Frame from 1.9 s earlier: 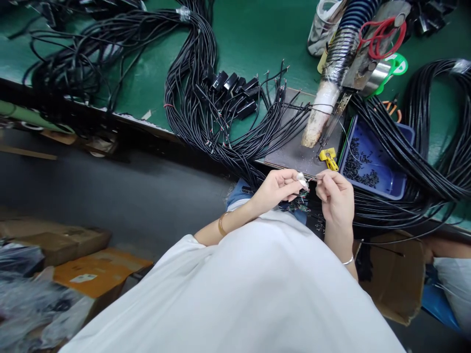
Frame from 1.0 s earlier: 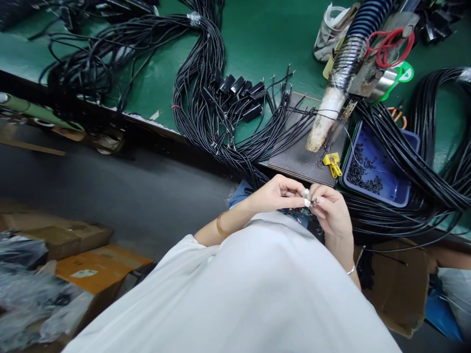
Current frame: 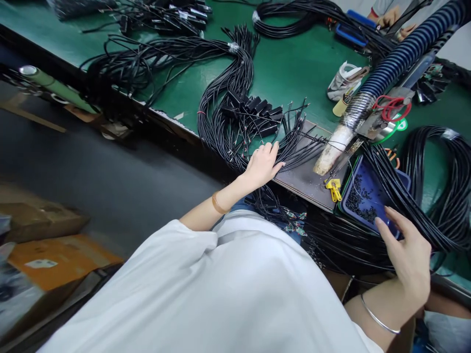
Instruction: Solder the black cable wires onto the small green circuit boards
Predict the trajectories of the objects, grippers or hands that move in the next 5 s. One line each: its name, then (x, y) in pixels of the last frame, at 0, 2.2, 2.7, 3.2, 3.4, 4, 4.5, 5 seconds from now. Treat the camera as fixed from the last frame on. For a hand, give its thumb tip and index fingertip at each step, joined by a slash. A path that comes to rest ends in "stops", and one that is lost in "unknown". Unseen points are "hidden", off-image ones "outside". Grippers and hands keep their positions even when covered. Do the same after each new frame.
black cable with small green circuit board: hidden hidden hidden (338, 209) (328, 208) (321, 202) (321, 200) (327, 193)
black cable with stripped wire ends: hidden (268, 129) (305, 223) (310, 187) (311, 195) (312, 190) stops
left hand: (284, 163)/(279, 143) (281, 133)/(283, 140) (314, 236)/(303, 238) (318, 200)/(314, 201) (324, 208)/(319, 204) (321, 199)/(314, 210) (322, 196)/(315, 200) (323, 198)/(316, 202)

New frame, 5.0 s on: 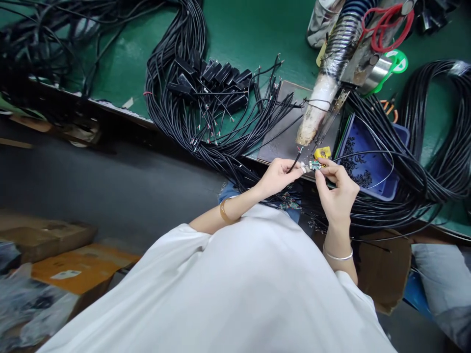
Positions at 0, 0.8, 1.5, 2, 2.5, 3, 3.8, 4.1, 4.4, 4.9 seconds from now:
black cable with small green circuit board: (315, 166) (315, 160) (315, 157) (315, 156) (313, 159) (321, 200) (312, 174) stops
black cable with stripped wire ends: (294, 164) (294, 154) (295, 150) (296, 152) (295, 154) (305, 164) (288, 173) stops
left hand: (310, 171)/(304, 177) (308, 162)/(305, 168) (307, 160)/(308, 162) (308, 160)/(309, 164) (305, 162)/(304, 168) (306, 169)/(315, 172) (301, 172)/(300, 178) (305, 173)/(303, 175) stops
right hand: (318, 173)/(319, 174) (314, 170)/(315, 170) (311, 166)/(313, 169) (313, 164)/(313, 166) (312, 168)/(312, 170) (324, 191)/(327, 194) (319, 165)/(321, 170) stops

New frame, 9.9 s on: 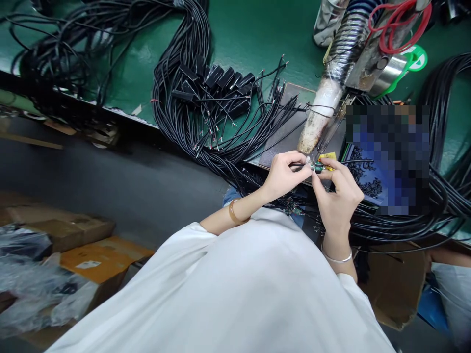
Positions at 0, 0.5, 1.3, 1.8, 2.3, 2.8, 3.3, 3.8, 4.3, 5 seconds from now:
black cable with small green circuit board: (317, 168) (317, 166) (314, 195) (314, 203) (324, 195) (319, 189) (318, 190) stops
black cable with stripped wire ends: (297, 166) (297, 164) (285, 182) (289, 199) (301, 191) (296, 188) stops
short thin black wire: hidden hidden hidden (224, 84) (301, 178) (304, 183) stops
left hand: (309, 167)/(307, 173) (310, 166)/(307, 172) (298, 185)/(301, 183) (232, 84)/(231, 89) (311, 183)/(306, 186) (314, 187)/(310, 189) (312, 188)/(305, 193) (312, 188)/(307, 193) (311, 188)/(303, 196) (311, 185)/(302, 192)
right hand: (316, 175)/(316, 180) (318, 174)/(318, 180) (321, 195)/(323, 193) (319, 201)/(322, 200) (329, 183)/(332, 186) (325, 177)/(327, 181) (322, 177)/(325, 181) (322, 176)/(323, 180) (322, 175)/(323, 179) (323, 172)/(323, 176)

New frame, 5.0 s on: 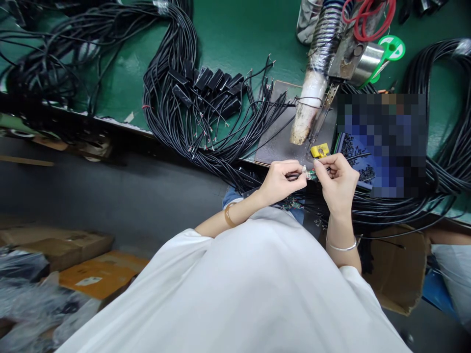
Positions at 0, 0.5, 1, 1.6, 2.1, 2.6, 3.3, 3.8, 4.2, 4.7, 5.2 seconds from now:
black cable with small green circuit board: (311, 176) (311, 175) (311, 176) (310, 174) (309, 163) (311, 158) stops
black cable with stripped wire ends: (294, 177) (291, 178) (291, 180) (289, 175) (288, 165) (290, 159) stops
short thin black wire: (301, 173) (300, 174) (300, 176) (298, 171) (297, 162) (298, 156) stops
left hand: (306, 175)/(298, 183) (310, 178)/(302, 185) (305, 178)/(302, 185) (303, 172)/(300, 179) (302, 163)/(300, 169) (305, 157)/(302, 164) stops
right hand: (316, 161)/(317, 165) (315, 162)/(317, 166) (313, 182)/(311, 179) (346, 181)/(351, 174) (310, 173)/(312, 174) (312, 167)/(313, 168) stops

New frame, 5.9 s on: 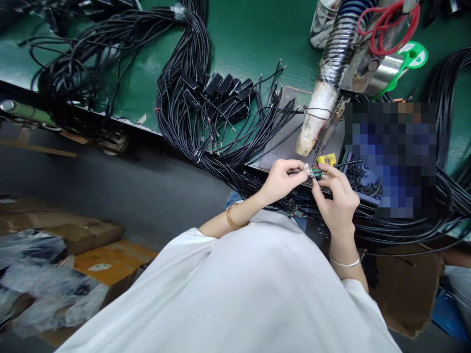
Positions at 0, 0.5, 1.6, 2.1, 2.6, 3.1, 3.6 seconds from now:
black cable with small green circuit board: (316, 174) (313, 186) (317, 190) (322, 183) (322, 184) (328, 178) (322, 177)
black cable with stripped wire ends: (295, 172) (289, 185) (286, 190) (296, 191) (299, 191) (301, 187) (298, 186)
short thin black wire: (303, 170) (298, 183) (297, 185) (308, 187) (309, 189) (313, 186) (308, 184)
left hand: (310, 173)/(306, 180) (307, 189)/(301, 195) (305, 190)/(302, 189) (314, 192)/(305, 195) (315, 195)/(309, 196) (318, 192)/(309, 192) (313, 189)/(309, 189)
right hand: (315, 184)/(317, 187) (320, 189)/(323, 191) (325, 194)/(329, 193) (354, 175)/(354, 177) (315, 194)/(314, 197) (366, 174)/(367, 171) (368, 182)/(372, 182)

